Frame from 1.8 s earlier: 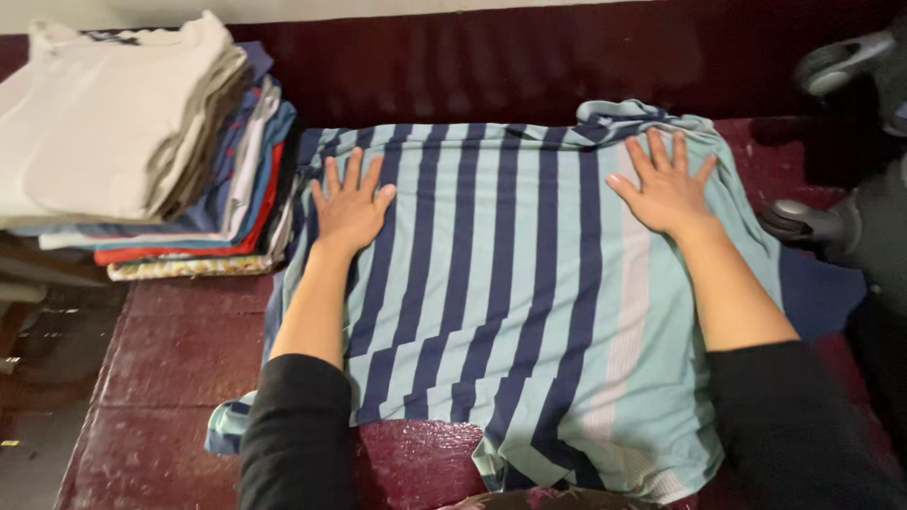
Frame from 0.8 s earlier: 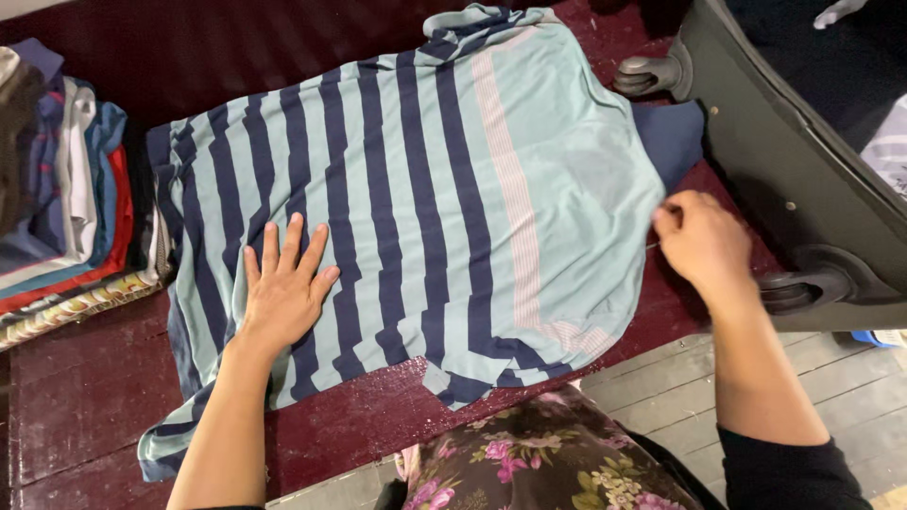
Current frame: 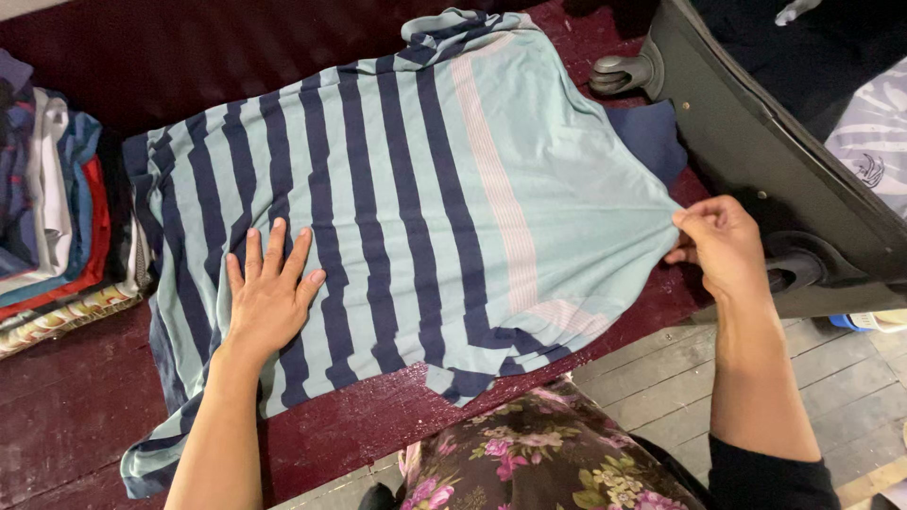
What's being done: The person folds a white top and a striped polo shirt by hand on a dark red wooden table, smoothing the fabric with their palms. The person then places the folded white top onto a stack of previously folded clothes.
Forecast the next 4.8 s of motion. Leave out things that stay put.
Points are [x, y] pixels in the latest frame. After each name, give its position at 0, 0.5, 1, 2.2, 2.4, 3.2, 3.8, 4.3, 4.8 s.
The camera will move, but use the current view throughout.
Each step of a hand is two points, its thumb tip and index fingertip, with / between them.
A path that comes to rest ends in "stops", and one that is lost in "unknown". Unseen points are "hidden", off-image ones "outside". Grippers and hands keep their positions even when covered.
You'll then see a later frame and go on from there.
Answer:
light blue and navy striped polo shirt: [397, 220] [393, 218] [401, 220] [392, 229] [395, 229] [401, 255] [402, 255] [404, 258] [404, 266]
left hand: [320, 273]/[304, 231] [319, 271]/[304, 230] [313, 276]/[295, 233] [190, 438]/[197, 417] [128, 494]/[123, 441] [237, 432]/[213, 382] [212, 493]/[213, 468] [184, 483]/[186, 477] [171, 472]/[167, 472]
right hand: [676, 214]/[686, 213] [590, 178]/[599, 142] [584, 165]/[589, 121] [553, 349]/[522, 346] [554, 361]/[527, 351] [629, 233]/[637, 199] [665, 317]/[659, 299] [658, 340]/[635, 331] [619, 358]/[630, 343]

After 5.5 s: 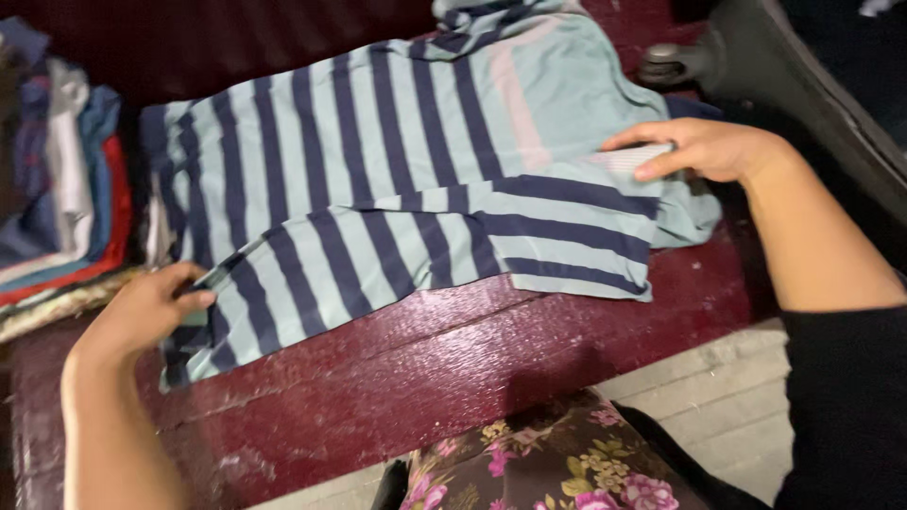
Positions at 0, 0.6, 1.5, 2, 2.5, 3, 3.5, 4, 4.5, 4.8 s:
light blue and navy striped polo shirt: [432, 184] [435, 185] [432, 179] [427, 180] [415, 190] [441, 236] [444, 235] [432, 238] [437, 251] [449, 249]
left hand: [214, 299]/[204, 281] [576, 319]/[579, 275] [589, 226]/[592, 210] [482, 291]/[471, 229] [231, 383]/[223, 349] [170, 440]/[172, 420] [283, 336]/[260, 290] [264, 339]/[240, 298] [466, 204]/[473, 161] [542, 99]/[547, 73]
right hand: [638, 178]/[607, 153] [673, 160]/[675, 163] [659, 158]/[664, 145] [612, 222]/[610, 174] [654, 251]/[600, 215] [698, 270]/[636, 249] [604, 273]/[594, 220] [677, 219]/[675, 195] [639, 141]/[653, 133] [653, 134]/[664, 127]

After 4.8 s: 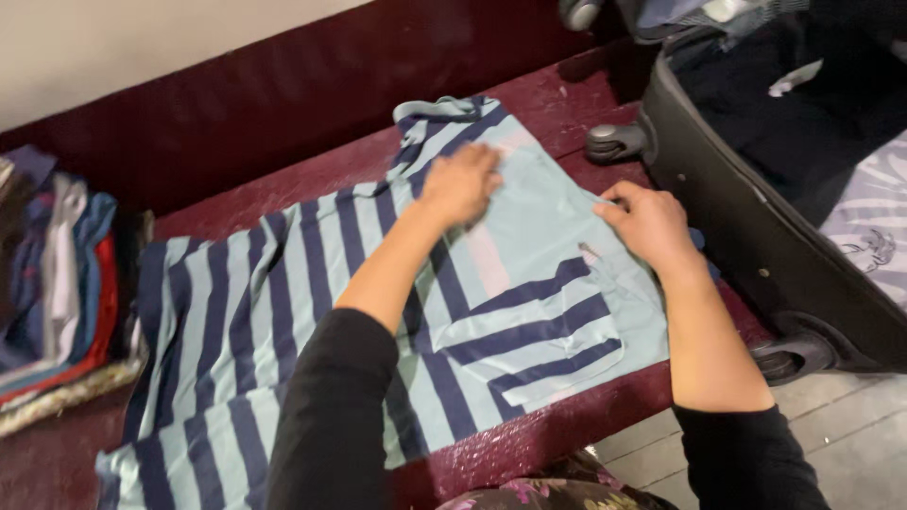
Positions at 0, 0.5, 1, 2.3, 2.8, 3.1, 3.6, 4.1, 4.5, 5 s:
light blue and navy striped polo shirt: [418, 326] [423, 318] [412, 321] [432, 372] [421, 383] [415, 386] [419, 380] [401, 392] [412, 376] [415, 372]
left hand: [493, 183]/[496, 159] [448, 107]/[457, 90] [472, 93]/[454, 73] [280, 300]/[291, 269] [144, 416]/[144, 405] [126, 466]/[119, 465] [164, 374]/[155, 358] [349, 386]/[340, 368] [499, 362]/[492, 340] [467, 332]/[447, 285]
right hand: [595, 209]/[606, 202] [614, 211]/[612, 205] [600, 222]/[605, 208] [540, 319]/[541, 268] [544, 322]/[544, 272] [545, 320]/[543, 269] [546, 317]/[543, 268] [570, 335]/[554, 313] [596, 417]/[610, 390] [591, 307]/[589, 258]

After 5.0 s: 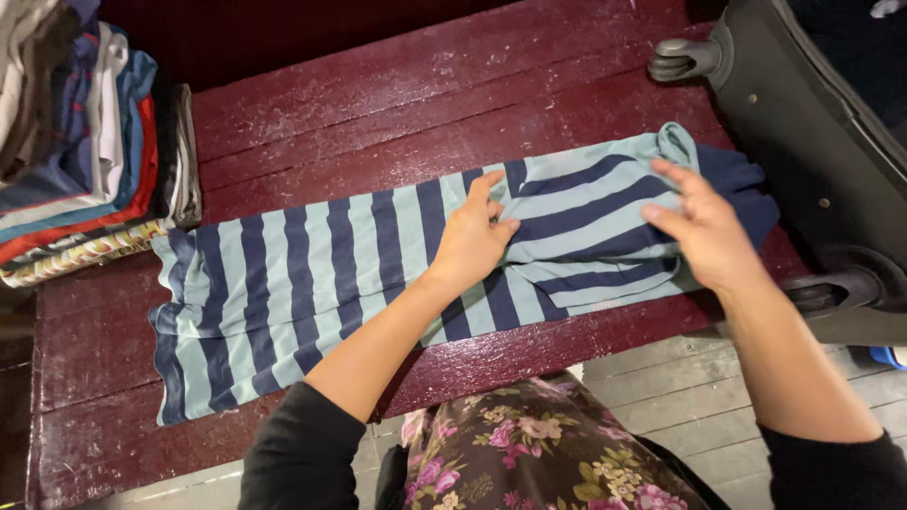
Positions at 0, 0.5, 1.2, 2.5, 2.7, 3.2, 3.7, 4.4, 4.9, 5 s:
light blue and navy striped polo shirt: [461, 255] [472, 264] [466, 259] [483, 266] [468, 271] [530, 263] [537, 250] [529, 254] [539, 251] [536, 252]
left hand: [514, 226]/[500, 177] [471, 246]/[457, 201] [197, 354]/[216, 312] [213, 328]/[173, 328] [175, 324]/[142, 319] [407, 257]/[387, 224] [422, 288]/[405, 239] [350, 285]/[333, 277] [346, 275]/[324, 260] [346, 272]/[328, 256]
right hand: [647, 212]/[652, 164] [581, 247]/[590, 189] [579, 246]/[590, 189] [579, 251]/[591, 192] [561, 258]/[560, 209] [455, 259]/[435, 250] [474, 260]/[469, 215] [455, 323]/[441, 273] [493, 240]/[499, 196] [484, 221]/[502, 168]

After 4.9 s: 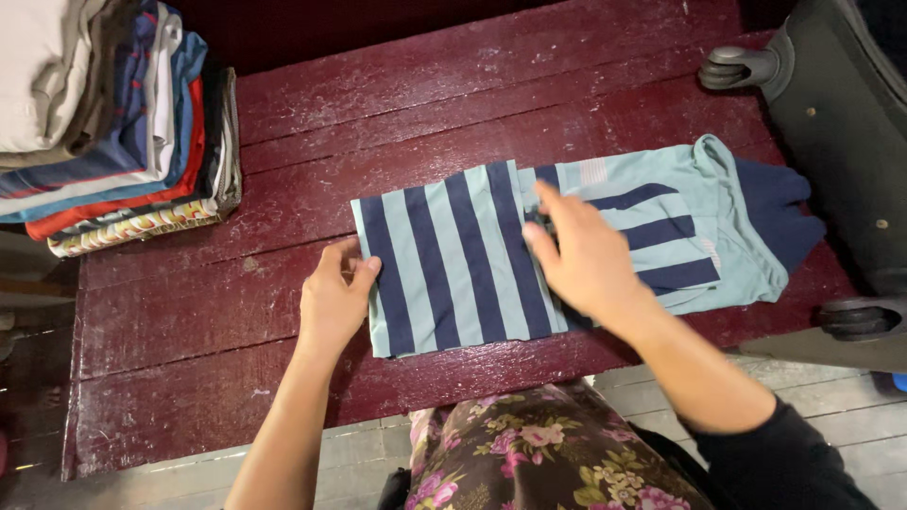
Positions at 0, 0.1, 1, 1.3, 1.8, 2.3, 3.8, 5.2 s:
light blue and navy striped polo shirt: [567, 248] [566, 248] [421, 258] [453, 243] [479, 248] [491, 175] [456, 234] [454, 235]
left hand: [373, 261]/[352, 245] [374, 259]/[356, 242] [287, 202]/[282, 155] [504, 211]/[484, 142] [405, 242]/[363, 197] [445, 257]/[440, 207] [431, 215]/[420, 203] [444, 212]/[436, 203]
right hand: [524, 233]/[532, 189] [514, 214]/[536, 162] [359, 236]/[337, 221] [550, 152]/[486, 166] [583, 197]/[601, 153] [550, 144]/[482, 151] [443, 206]/[474, 203] [457, 213]/[461, 206]

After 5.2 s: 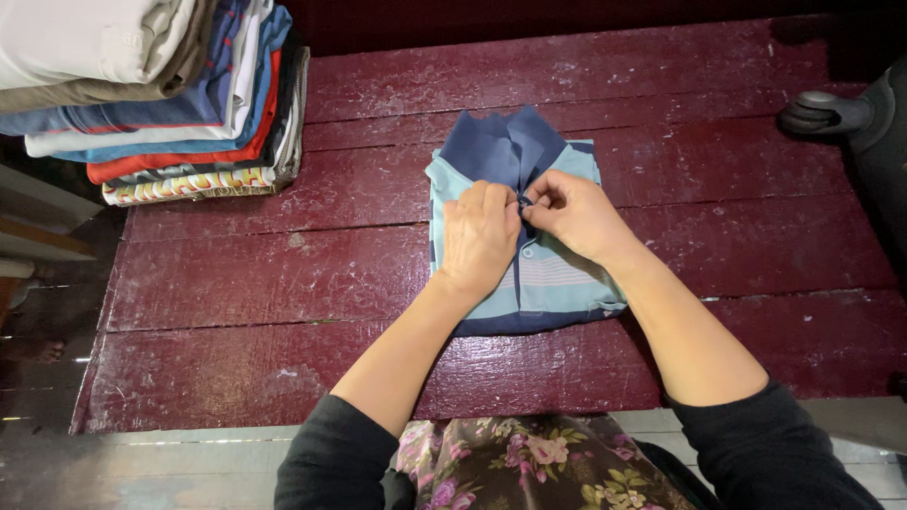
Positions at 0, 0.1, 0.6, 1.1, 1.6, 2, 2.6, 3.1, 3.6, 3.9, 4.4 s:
left hand: [515, 209]/[510, 198] [515, 206]/[510, 200] [511, 206]/[512, 198] [505, 202]/[503, 197] [506, 199]/[495, 199] [505, 200]/[499, 194] [505, 204]/[497, 198] [497, 200]/[486, 187] [501, 205]/[489, 183] [505, 204]/[493, 184] [498, 202]/[486, 179]
right hand: [525, 214]/[529, 207] [521, 213]/[527, 209] [522, 210]/[517, 206] [514, 209]/[520, 205] [514, 211]/[525, 204] [511, 212]/[524, 201] [513, 214]/[524, 208] [507, 219]/[519, 212] [512, 215]/[525, 206] stops

